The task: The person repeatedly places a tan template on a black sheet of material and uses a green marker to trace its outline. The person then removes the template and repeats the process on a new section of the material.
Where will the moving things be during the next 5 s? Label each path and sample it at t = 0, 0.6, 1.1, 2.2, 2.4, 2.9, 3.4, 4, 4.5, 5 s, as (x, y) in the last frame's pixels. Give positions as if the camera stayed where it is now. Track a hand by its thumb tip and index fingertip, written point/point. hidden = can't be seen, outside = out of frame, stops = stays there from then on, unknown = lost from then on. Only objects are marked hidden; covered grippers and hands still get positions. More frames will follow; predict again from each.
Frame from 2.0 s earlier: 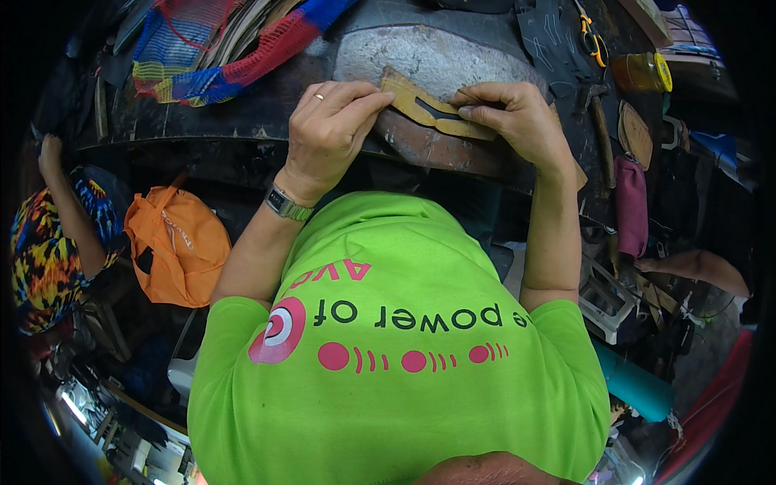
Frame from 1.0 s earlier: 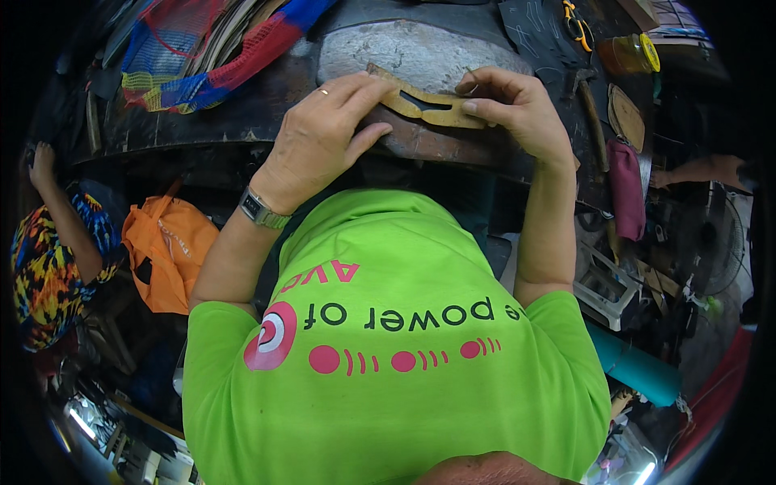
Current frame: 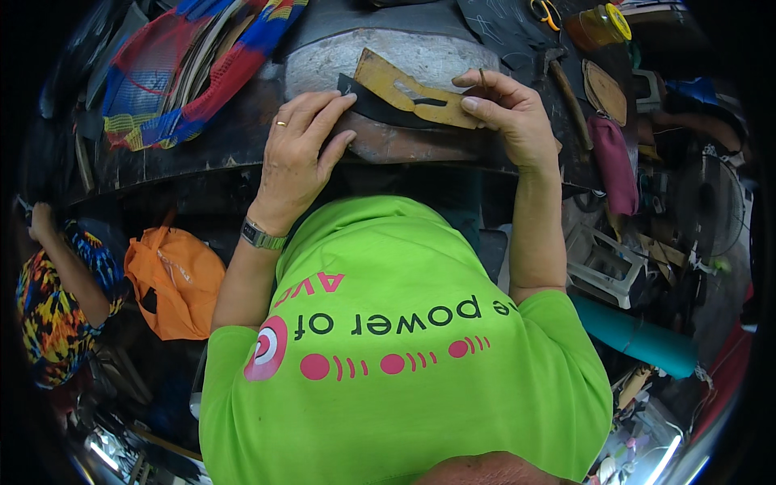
tan slotted template: (416, 97) (404, 132) (561, 89) (543, 118) (541, 118) (566, 107) (399, 115) stops
green marker: (483, 79) hidden hidden (580, 136) (579, 136) hidden hidden hidden hidden hidden
curved black material piece: (394, 116) (396, 109) (383, 118) (379, 119) (377, 119) (391, 121) (399, 116) stops
left hand: (348, 133)/(351, 100) (340, 129)/(341, 102) (339, 130)/(340, 104) (334, 131)/(336, 104) (332, 132)/(334, 105) (342, 124)/(343, 105) (342, 112)/(338, 90) (344, 105)/(346, 88) (343, 101)/(347, 81) (350, 96)/(359, 78)
right hand: (463, 105)/(455, 81) (444, 136)/(435, 113) (581, 116)/(584, 99) (575, 147)/(567, 125) (575, 150)/(567, 124) (584, 139)/(582, 128) (443, 118)/(432, 102) stops

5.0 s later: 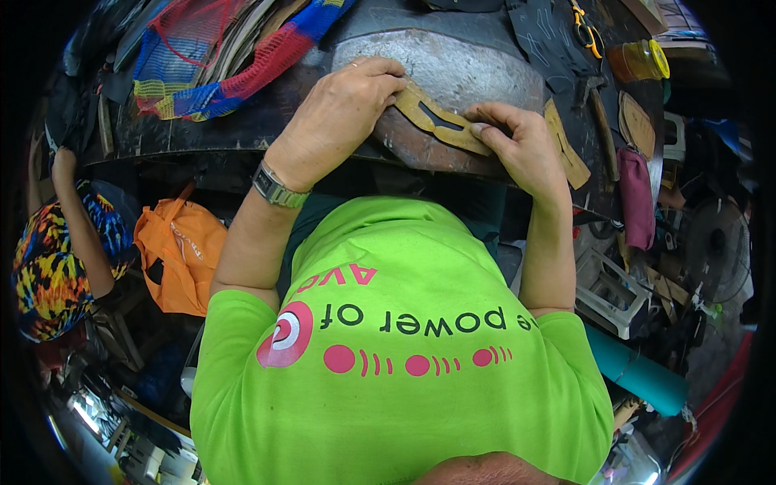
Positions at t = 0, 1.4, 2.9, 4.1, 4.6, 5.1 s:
left hand: (394, 95)/(405, 78) (397, 181)/(447, 130) (398, 179)/(448, 130) (393, 195)/(446, 131) (391, 193)/(444, 140) (390, 191)/(441, 139)
right hand: (477, 127)/(470, 113) (484, 157)/(492, 121) (484, 154)/(492, 125) (477, 151)/(489, 115) (471, 155)/(487, 120) (465, 150)/(484, 122)

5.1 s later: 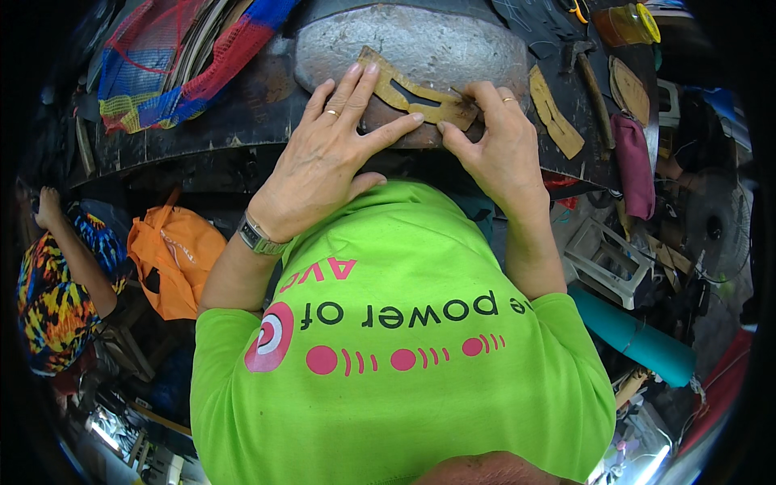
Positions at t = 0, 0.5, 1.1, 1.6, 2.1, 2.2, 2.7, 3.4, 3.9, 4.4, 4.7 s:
green marker: hidden (555, 87) (460, 79) (438, 77) (454, 101) (455, 107) (484, 99) (439, 71) (481, 89) (444, 70) (437, 71)
right hand: (450, 126)/(468, 94) (555, 74)/(525, 56) (448, 81)/(441, 68) (426, 81)/(423, 70) (436, 104)/(430, 93) (440, 109)/(433, 97) (472, 104)/(466, 93) (426, 77)/(420, 65) (462, 95)/(460, 85) (431, 74)/(427, 64) (422, 78)/(418, 67)

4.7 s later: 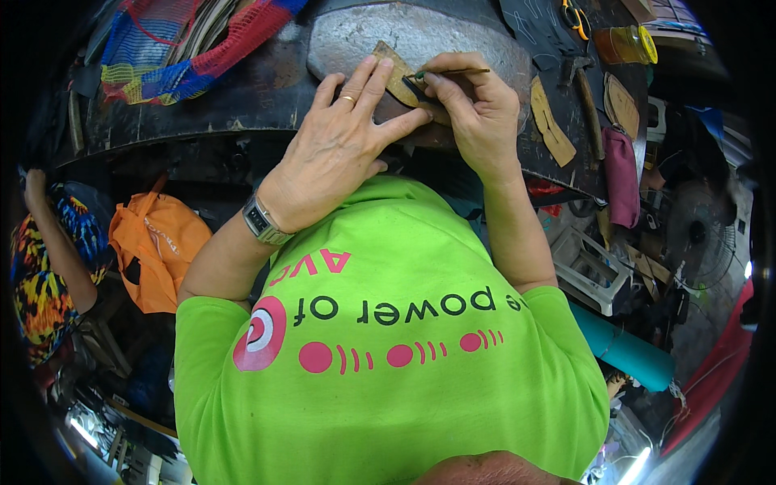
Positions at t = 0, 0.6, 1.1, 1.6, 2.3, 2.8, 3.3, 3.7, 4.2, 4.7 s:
tan slotted template: (418, 96) (420, 97) (423, 97) (422, 97) (473, 58) (527, 18) (582, 64) (579, 70) (577, 76) (567, 74)
green marker: (446, 73) (469, 94) (490, 93) hidden hidden hidden (580, 114) (577, 123) (574, 127) (568, 126)
curved black material piece: (420, 96) (420, 97) (423, 98) (422, 99) (476, 60) (515, 23) (527, 25) stops
left hand: (378, 158)/(425, 111) (377, 159)/(428, 110) (379, 159)/(429, 112) (377, 164)/(428, 112) (386, 136)/(406, 73) outside outside outside outside outside
right hand: (431, 78)/(429, 67) (453, 99)/(450, 88) (470, 94)/(469, 87) (483, 87)/(472, 83) (496, 88)/(498, 79) (543, 34)/(550, 32) (588, 86)/(591, 84) (584, 95)/(586, 90) (580, 100)/(583, 96) (573, 99)/(576, 94)

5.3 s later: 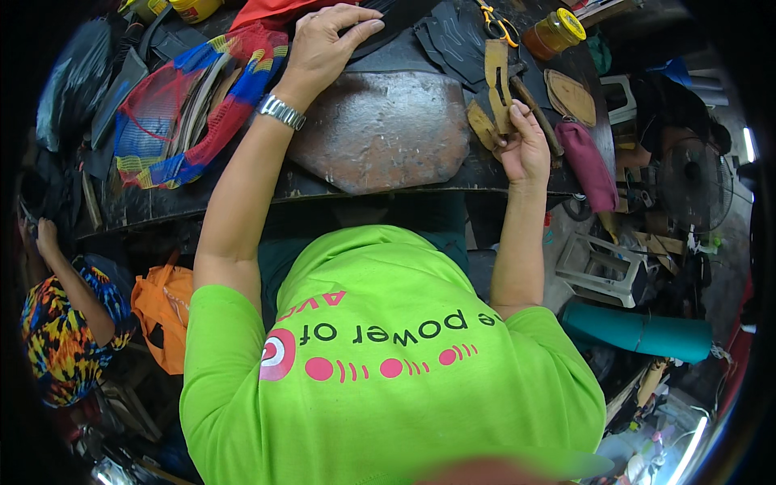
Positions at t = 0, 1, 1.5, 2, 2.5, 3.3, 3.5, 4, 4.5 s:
tan slotted template: (498, 86) (374, 139) stops
green marker: (513, 136) (414, 114) (400, 119) (400, 116) (398, 113) (419, 113) (417, 114) (417, 114) (424, 113)
curved black material piece: (390, 27) (367, 152) (370, 143) stops
left hand: (376, 31)/(374, 20) (328, 149)/(325, 131) (327, 145)/(322, 135) (328, 152)/(327, 136) (354, 198)/(359, 147) (352, 206)/(374, 151) (351, 207)/(373, 152) (354, 209)/(378, 152) (359, 207)/(385, 149)
right hand: (513, 108)/(513, 102) (403, 132)/(395, 124) (399, 135)/(388, 125) (401, 135)/(389, 126) (397, 134)/(388, 124) (420, 136)/(418, 125) (420, 135)/(417, 126) (417, 133)/(418, 127) (423, 130)/(423, 123)

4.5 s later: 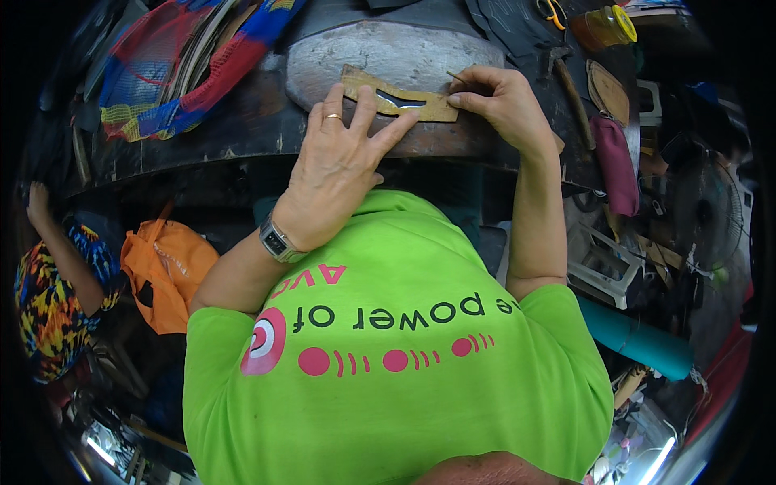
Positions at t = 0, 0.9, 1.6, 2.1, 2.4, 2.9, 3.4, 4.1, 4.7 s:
tan slotted template: (398, 101) (390, 94) (392, 97) (390, 94) (390, 95) (393, 96) (397, 98) (403, 102) (494, 16)
green marker: (458, 78) (418, 78) (446, 86) (415, 78) (412, 85) (438, 88) (456, 82) hidden hidden
curved black material piece: (398, 101) (391, 97) (392, 99) (391, 97) (390, 96) (394, 97) (397, 98) (402, 102) (478, 22)
left hand: (375, 169)/(414, 110) (371, 156)/(409, 108) (367, 157)/(407, 106) (367, 162)/(409, 106) (367, 157)/(408, 106) (368, 150)/(410, 106) (371, 159)/(410, 106) (373, 140)/(384, 74) (374, 8)/outside
right hand: (456, 96)/(456, 88) (414, 84)/(408, 70) (442, 87)/(441, 76) (414, 82)/(408, 70) (410, 91)/(403, 79) (433, 95)/(427, 84) (454, 84)/(449, 76) (438, 108)/(441, 87) (511, 33)/(523, 29)

